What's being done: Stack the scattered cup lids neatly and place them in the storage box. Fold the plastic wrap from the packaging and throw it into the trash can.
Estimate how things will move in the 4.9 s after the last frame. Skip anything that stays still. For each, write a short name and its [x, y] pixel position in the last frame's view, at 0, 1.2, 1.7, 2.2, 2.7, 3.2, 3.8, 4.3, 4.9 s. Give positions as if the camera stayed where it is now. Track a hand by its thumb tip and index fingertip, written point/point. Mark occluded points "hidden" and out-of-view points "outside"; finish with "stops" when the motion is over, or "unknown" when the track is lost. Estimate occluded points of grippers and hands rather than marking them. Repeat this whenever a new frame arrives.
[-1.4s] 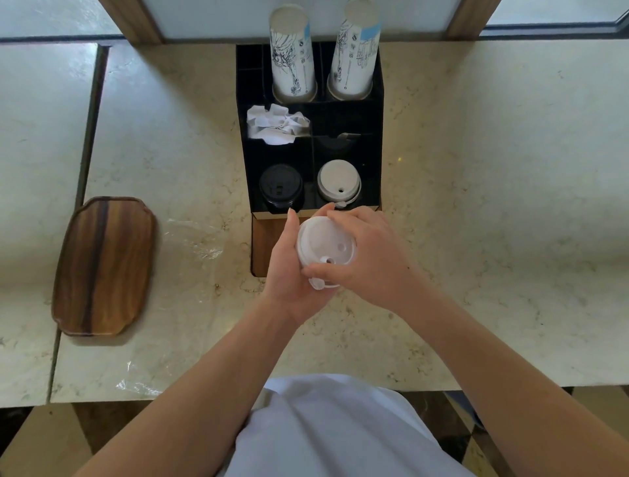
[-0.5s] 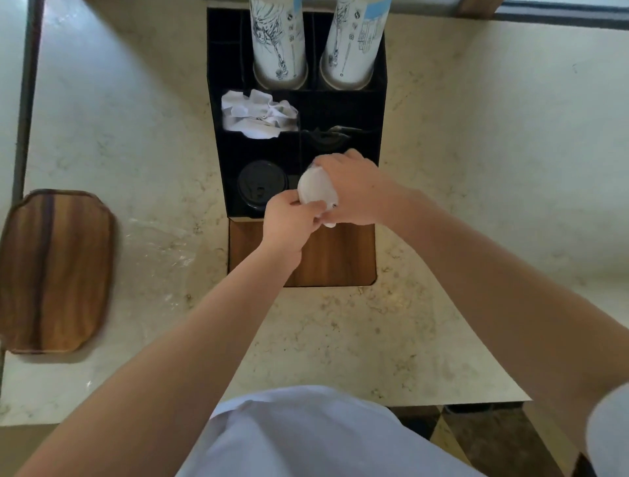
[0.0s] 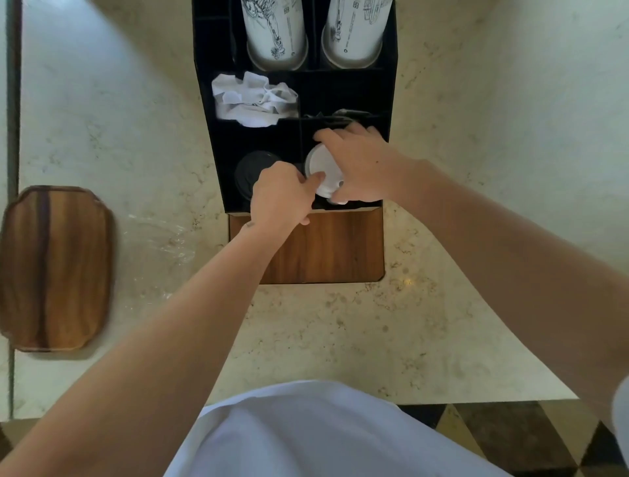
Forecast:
clear plastic wrap: [145, 275] [145, 275] [145, 275] [145, 275] [203, 290] [292, 304] [309, 314] [302, 326] [306, 333]
left hand: [318, 168]/[308, 197] [320, 176]/[301, 197] [167, 324]/[175, 345] [124, 389]/[126, 398] [129, 390]/[149, 392] [204, 318]/[208, 312] [270, 255]/[278, 265] [262, 254]/[269, 264] [272, 265]/[276, 267]
right hand: [336, 200]/[321, 139] [327, 197]/[326, 144] [261, 230]/[264, 203] [162, 316]/[184, 327] [196, 341]/[182, 355] [284, 352]/[274, 374] [307, 254]/[305, 249] [326, 260]/[329, 260] [329, 269]/[331, 268]

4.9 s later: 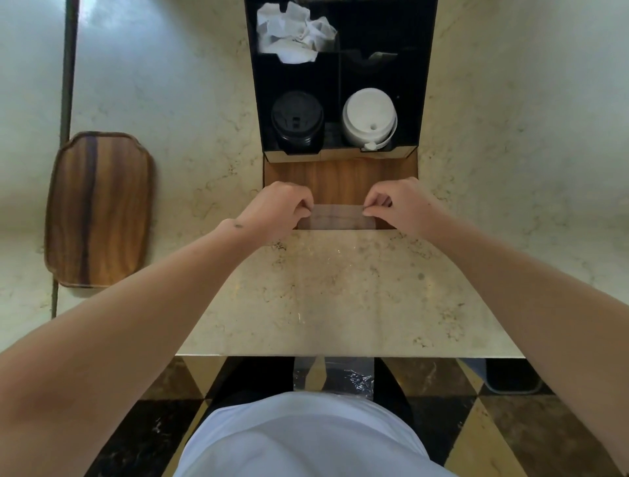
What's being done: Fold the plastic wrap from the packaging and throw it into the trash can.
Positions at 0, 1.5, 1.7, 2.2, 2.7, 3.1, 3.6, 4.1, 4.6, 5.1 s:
clear plastic wrap: [336, 290] [323, 291] [324, 293] [336, 295] [336, 292] [338, 296] [345, 298] [341, 299] stops
left hand: [306, 208]/[310, 211] [306, 209]/[304, 212] [297, 208]/[298, 215] [300, 232]/[300, 229] [309, 223]/[307, 213] [298, 227]/[302, 234] [306, 236]/[306, 242] [306, 235]/[306, 238] [305, 254]/[303, 255] [306, 241]/[310, 235]
right hand: [363, 213]/[365, 212] [364, 218]/[365, 217] [372, 220]/[369, 224] [373, 228]/[371, 229] [356, 233]/[357, 219] [366, 229]/[366, 234] [362, 235]/[366, 237] [365, 237]/[365, 237] [370, 252]/[371, 252] [364, 248]/[364, 244]

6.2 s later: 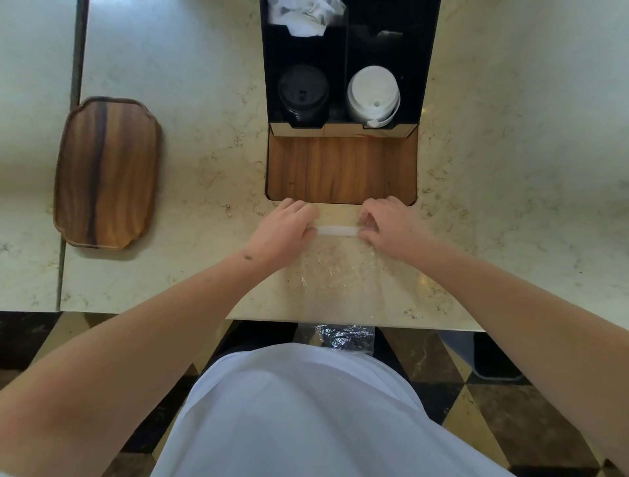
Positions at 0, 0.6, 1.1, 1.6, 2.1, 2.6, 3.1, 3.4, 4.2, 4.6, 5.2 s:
left hand: [308, 226]/[309, 222] [301, 231]/[303, 235] [309, 232]/[307, 229] [295, 247]/[304, 248] [310, 244]/[303, 240] [301, 251]/[301, 254] [305, 260]/[304, 262] [303, 254]/[307, 245] [312, 249]/[311, 251] [300, 250]/[303, 252] [306, 263]/[300, 266]
right hand: [360, 231]/[363, 224] [379, 235]/[374, 236] [365, 238]/[366, 237] [376, 244]/[368, 246] [363, 248]/[363, 250] [369, 250]/[372, 255] [366, 253]/[372, 260] [363, 252]/[363, 245] [366, 255]/[365, 255] [371, 253]/[370, 257] [368, 265]/[375, 265]

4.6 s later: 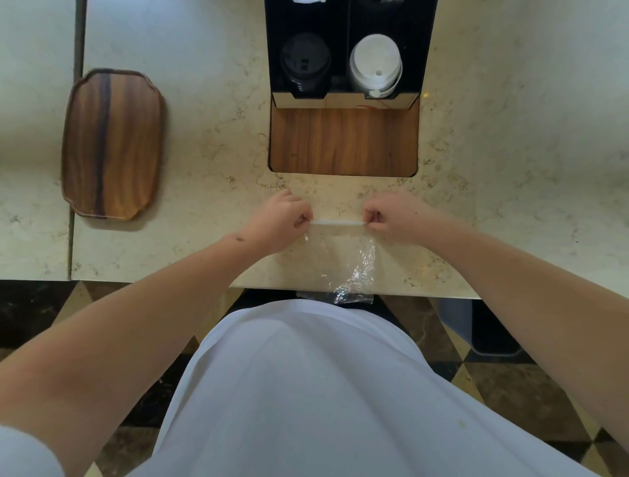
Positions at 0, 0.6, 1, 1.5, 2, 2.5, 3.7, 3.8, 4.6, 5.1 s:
left hand: [303, 220]/[306, 223] [309, 232]/[303, 236] [309, 230]/[306, 226] [309, 262]/[300, 274] [303, 263]/[300, 275] [308, 269]/[305, 276] [302, 213]/[307, 218] [298, 220]/[306, 223] [311, 218]/[313, 222] [295, 229]/[301, 233]
right hand: [372, 224]/[371, 227] [369, 234]/[376, 235] [325, 229]/[328, 228] [330, 214]/[333, 219] [326, 222]/[307, 213] [335, 227]/[316, 209] [372, 222]/[375, 226] [372, 226]/[375, 229] [366, 230]/[364, 232] [371, 236]/[369, 240]

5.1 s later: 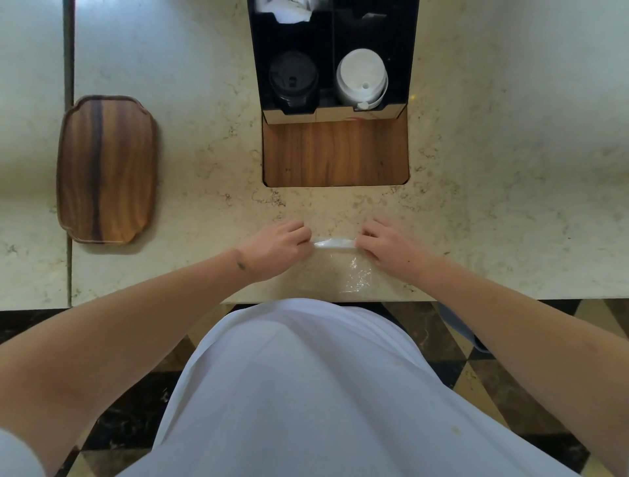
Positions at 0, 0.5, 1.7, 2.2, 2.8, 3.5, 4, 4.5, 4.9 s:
clear plastic wrap: [336, 257] [336, 256] [335, 261] [337, 264] [332, 264] [329, 271] [332, 272] [333, 271] [352, 242]
left hand: [292, 242]/[298, 246] [308, 241]/[303, 242] [315, 246]/[313, 240] [301, 252]/[303, 254] [302, 257]/[298, 260] [295, 263]/[295, 268] [306, 263]/[301, 265] [302, 268]/[304, 271] [339, 243]/[339, 255]
right hand: [368, 244]/[366, 248] [358, 246]/[363, 246] [344, 254]/[347, 243] [363, 253]/[367, 258] [355, 261]/[362, 261] [366, 264]/[368, 267] [358, 271]/[365, 272] [361, 267]/[361, 270] [362, 242]/[353, 233]

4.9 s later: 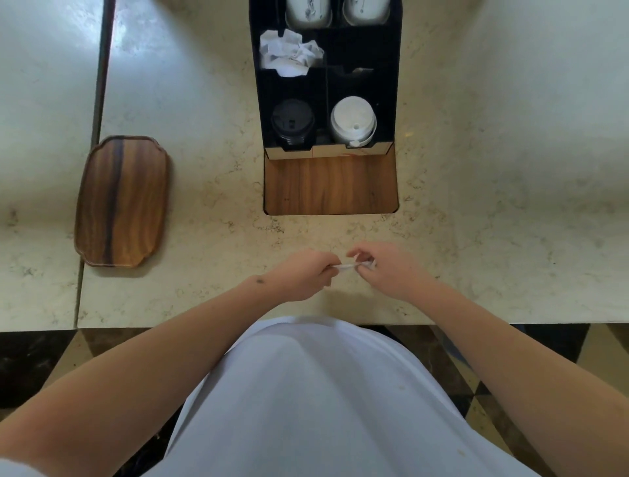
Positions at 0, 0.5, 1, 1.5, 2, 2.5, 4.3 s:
clear plastic wrap: [346, 266] [421, 268] [478, 304] [560, 373] outside outside [577, 357]
left hand: [333, 266]/[334, 277] [412, 263]/[407, 278] [463, 286]/[458, 291] [547, 343]/[542, 349] outside [628, 355]/outside [623, 325]/outside
right hand: [355, 265]/[348, 257] [435, 270]/[437, 280] [502, 322]/[497, 329] [606, 410]/[596, 406] outside outside [547, 345]/[536, 345]

